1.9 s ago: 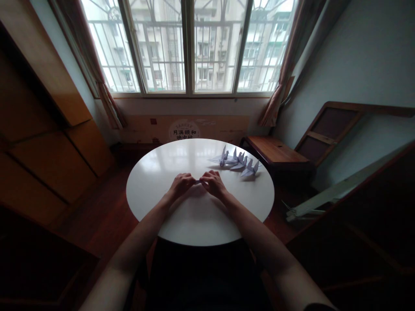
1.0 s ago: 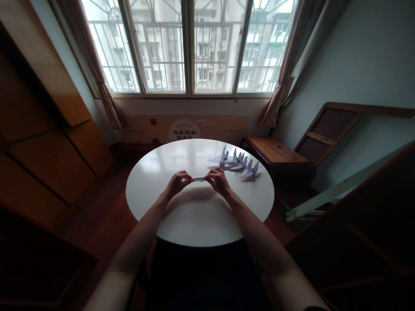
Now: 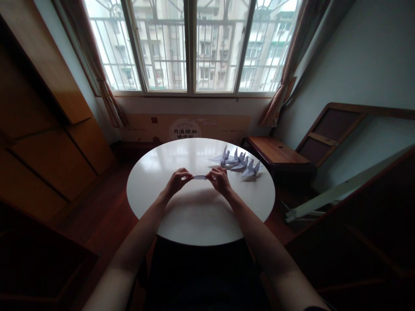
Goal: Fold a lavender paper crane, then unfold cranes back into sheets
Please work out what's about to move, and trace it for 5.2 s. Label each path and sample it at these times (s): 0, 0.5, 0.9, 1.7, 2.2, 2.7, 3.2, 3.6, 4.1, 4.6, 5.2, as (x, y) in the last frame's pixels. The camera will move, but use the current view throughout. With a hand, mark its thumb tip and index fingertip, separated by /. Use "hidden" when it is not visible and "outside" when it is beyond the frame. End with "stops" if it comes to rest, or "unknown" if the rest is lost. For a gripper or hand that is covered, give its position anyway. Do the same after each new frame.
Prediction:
left hand: (193, 178)/(192, 178) (190, 175)/(188, 177) (195, 181)/(196, 175) (197, 181)/(196, 184) (197, 181)/(195, 185) (197, 182)/(191, 185) (198, 184)/(198, 185) (193, 176)/(191, 176) (193, 183)/(193, 183) (195, 186)/(196, 185) (194, 186)/(196, 186)
right hand: (206, 176)/(206, 179) (207, 175)/(207, 178) (204, 179)/(204, 181) (199, 183)/(198, 182) (199, 183)/(199, 184) (199, 182)/(200, 185) (200, 183)/(199, 186) (212, 169)/(216, 161) (203, 183)/(201, 180) (199, 188)/(197, 186) (200, 188)/(197, 187)

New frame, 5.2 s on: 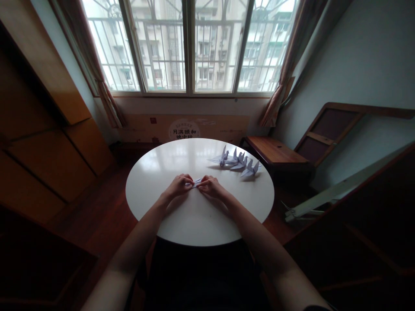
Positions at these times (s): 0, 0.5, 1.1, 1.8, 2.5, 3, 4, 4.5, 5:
partly folded lavender paper: (196, 183) (197, 185) (197, 185) (197, 172) (198, 178) stops
left hand: (193, 187)/(195, 186) (196, 189)/(197, 187) (195, 187)/(198, 188) (196, 179)/(195, 178) (198, 181)/(199, 182) (197, 177)/(195, 176) (198, 179)/(197, 179) (197, 179)/(200, 176) (197, 178)/(199, 179)
right hand: (199, 189)/(196, 188) (200, 188)/(197, 186) (200, 188)/(198, 186) (205, 173)/(205, 169) (199, 180)/(200, 182) (200, 177)/(201, 181) (198, 180)/(201, 179) (201, 175)/(201, 170) (200, 176)/(202, 176)

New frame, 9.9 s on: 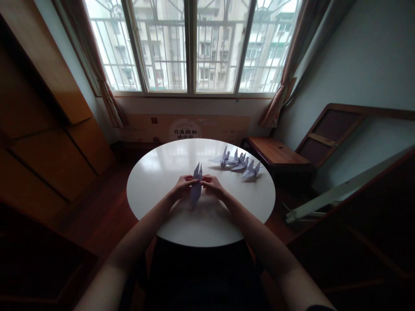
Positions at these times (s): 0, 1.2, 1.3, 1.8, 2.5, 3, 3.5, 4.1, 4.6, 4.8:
right hand: (199, 182)/(199, 183) (207, 175)/(211, 168) (207, 175)/(210, 168) (204, 174)/(203, 179) (205, 173)/(204, 178) (200, 179)/(199, 180) (197, 184)/(201, 183) (201, 178)/(200, 180) stops

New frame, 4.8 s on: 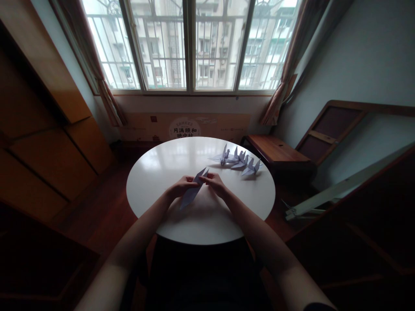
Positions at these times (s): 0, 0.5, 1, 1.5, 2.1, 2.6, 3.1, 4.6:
partly folded lavender paper: (193, 188) (192, 190) (194, 189) (197, 183) (204, 175) (208, 172) (202, 177) (193, 190)
left hand: (200, 186)/(200, 186) (200, 188)/(200, 189) (200, 186)/(201, 187) (200, 185)/(199, 187) (199, 180)/(193, 184) (196, 176)/(192, 181) (192, 169)/(193, 176) (201, 186)/(198, 187)
right hand: (200, 177)/(200, 179) (207, 170)/(208, 174) (198, 181)/(199, 184) (203, 173)/(205, 177) (211, 168)/(214, 172) (215, 167)/(219, 171) (209, 170)/(211, 173) (207, 170)/(207, 176)

